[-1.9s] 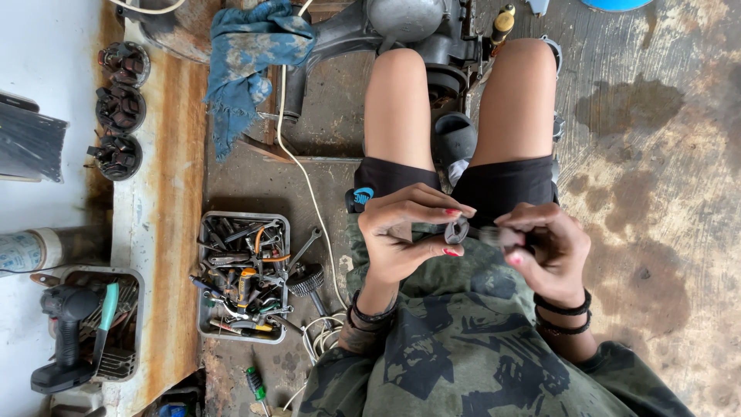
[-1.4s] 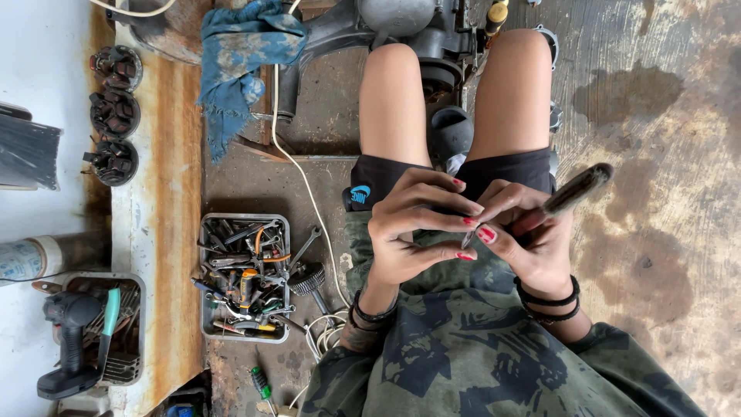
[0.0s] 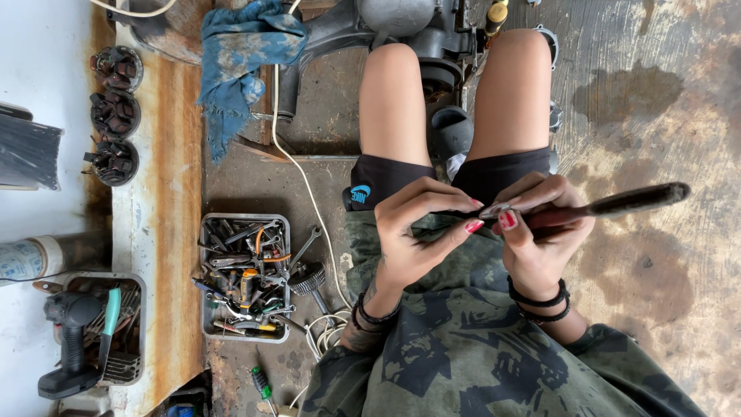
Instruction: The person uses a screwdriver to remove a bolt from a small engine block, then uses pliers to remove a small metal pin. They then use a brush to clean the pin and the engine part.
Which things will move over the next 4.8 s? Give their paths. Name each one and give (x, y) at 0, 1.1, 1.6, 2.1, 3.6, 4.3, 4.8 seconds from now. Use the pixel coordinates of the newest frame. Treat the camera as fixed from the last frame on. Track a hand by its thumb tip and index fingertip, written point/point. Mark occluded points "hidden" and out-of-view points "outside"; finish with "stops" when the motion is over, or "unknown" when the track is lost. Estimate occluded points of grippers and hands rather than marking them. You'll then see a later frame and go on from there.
small metal washer: (491, 212) (479, 206) (481, 207) (478, 205) (484, 211) (469, 199) (469, 199)
red-handled wire brush: (602, 207) (578, 232) (580, 231) (575, 233) (586, 228) (551, 208) (548, 213)
left hand: (480, 218)/(478, 204) (471, 203)/(463, 209) (476, 204)/(463, 207) (471, 201)/(459, 207) (474, 209)/(471, 205) (456, 196)/(460, 190) (455, 197)/(460, 188)
right hand: (496, 206)/(508, 209) (483, 205)/(498, 211) (485, 206)/(500, 212) (483, 206)/(499, 212) (487, 209)/(503, 215) (471, 199)/(484, 199) (469, 197)/(482, 198)

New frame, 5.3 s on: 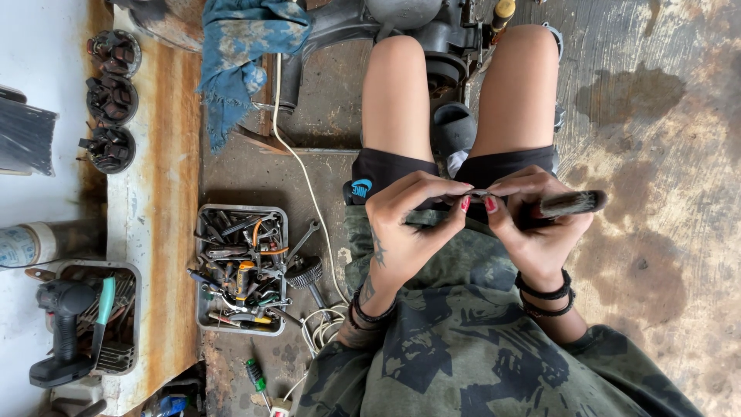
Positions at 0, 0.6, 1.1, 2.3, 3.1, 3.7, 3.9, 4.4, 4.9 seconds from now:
small metal washer: (478, 193) (485, 195) (475, 197) (485, 198) (462, 210) (469, 211) (465, 211) (467, 218) (468, 220)
red-handled wire brush: (553, 207) (577, 204) (557, 230) (586, 218) (559, 226) (529, 262) (520, 260) (511, 268) (496, 264)
left hand: (468, 191)/(469, 186) (475, 197)/(476, 188) (469, 190)/(471, 184) (482, 204)/(477, 184) (473, 231)/(462, 194) (479, 225)/(469, 197) (474, 224)/(464, 200) (480, 231)/(469, 201) (479, 232)/(471, 202)
right hand: (478, 191)/(491, 193) (494, 189)/(501, 187) (480, 198)/(489, 197) (503, 199)/(498, 190) (490, 240)/(495, 193) (471, 260)/(473, 200) (470, 258)/(473, 200) (466, 255)/(471, 215) (460, 258)/(467, 212)

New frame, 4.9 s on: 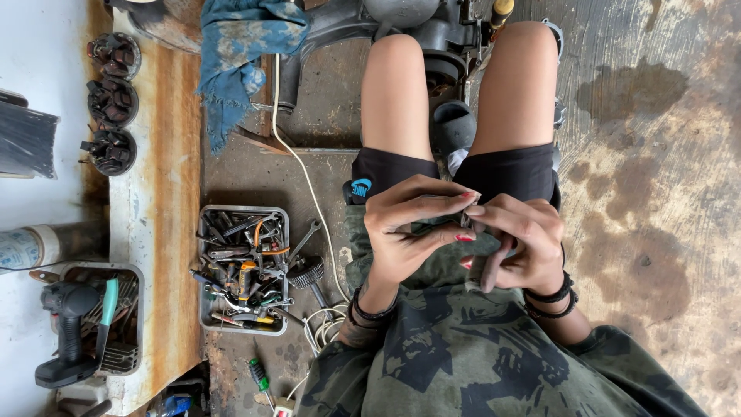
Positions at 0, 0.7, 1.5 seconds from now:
small metal washer: (465, 218) (470, 233) (465, 228)
red-handled wire brush: (494, 262) (497, 278) (491, 275)
left hand: (477, 230)/(468, 200) (483, 247)/(479, 214) (480, 242)/(470, 210)
right hand: (459, 256)/(465, 210) (472, 278)/(470, 231) (463, 284)/(473, 226)

